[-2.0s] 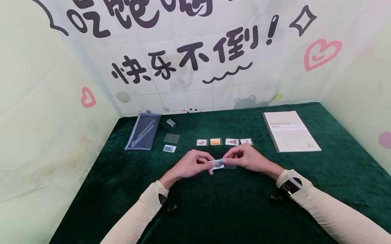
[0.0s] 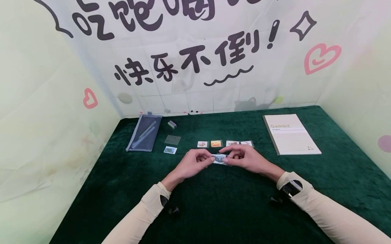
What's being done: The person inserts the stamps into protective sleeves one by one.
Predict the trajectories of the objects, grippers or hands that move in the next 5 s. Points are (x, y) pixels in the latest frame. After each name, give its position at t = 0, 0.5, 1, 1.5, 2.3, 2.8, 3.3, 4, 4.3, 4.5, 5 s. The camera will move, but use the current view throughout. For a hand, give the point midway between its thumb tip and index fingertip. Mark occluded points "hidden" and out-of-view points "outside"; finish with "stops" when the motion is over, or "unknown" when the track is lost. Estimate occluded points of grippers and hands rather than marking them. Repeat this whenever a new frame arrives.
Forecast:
blue-green picture stamp: (219, 159) (221, 160) (222, 160) (223, 160) (223, 161) (222, 162) (222, 162) (200, 144) (190, 143) (188, 143) (188, 145)
clear plastic stamp sleeve: (222, 159) (222, 160) (223, 159) (223, 160) (224, 161) (224, 161) (222, 161) (201, 143) (191, 143) stops
left hand: (215, 161) (215, 162) (215, 160) (216, 161) (216, 162) (216, 162) (215, 163) (181, 144) (171, 147) stops
right hand: (224, 156) (224, 157) (225, 156) (224, 157) (224, 158) (224, 158) (224, 158) (200, 142) (191, 141) stops

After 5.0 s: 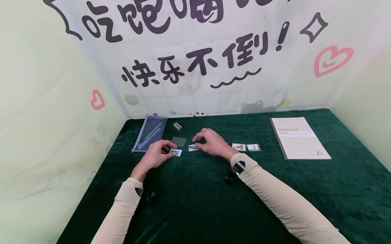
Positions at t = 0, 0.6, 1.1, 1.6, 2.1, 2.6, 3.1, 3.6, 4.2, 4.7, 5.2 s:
blue stamp with white border: (175, 152) (174, 151) (174, 151) (176, 150) (204, 157) (218, 158) (219, 159) (220, 157) (219, 154) (219, 155) (220, 158)
clear plastic stamp sleeve: (178, 142) (179, 142) (180, 143) (185, 136) (226, 154) (238, 158) (236, 163) stops
left hand: (176, 151) (174, 149) (175, 150) (178, 149) (205, 158) (222, 159) (222, 159) (222, 158) (220, 156) (221, 156) (221, 159)
right hand: (194, 144) (183, 141) (183, 142) (191, 139) (229, 153) (241, 159) (237, 161) stops

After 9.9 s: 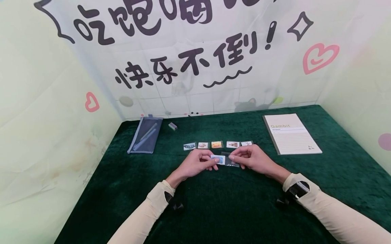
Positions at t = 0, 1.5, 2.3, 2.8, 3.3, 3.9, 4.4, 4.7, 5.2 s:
blue stamp with white border: (218, 160) (223, 161) (225, 161) (226, 162) stops
left hand: (219, 162) (219, 164) (221, 166) (221, 167) (222, 166) (222, 167) (221, 168) (222, 168) (223, 171)

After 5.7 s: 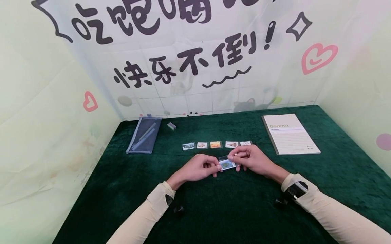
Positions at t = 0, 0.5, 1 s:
blue stamp with white border: (227, 164) (227, 163) (217, 157)
clear plastic stamp sleeve: (227, 163) (228, 162) (218, 156)
left hand: (221, 171) (222, 170) (214, 161)
right hand: (231, 158) (231, 157) (222, 154)

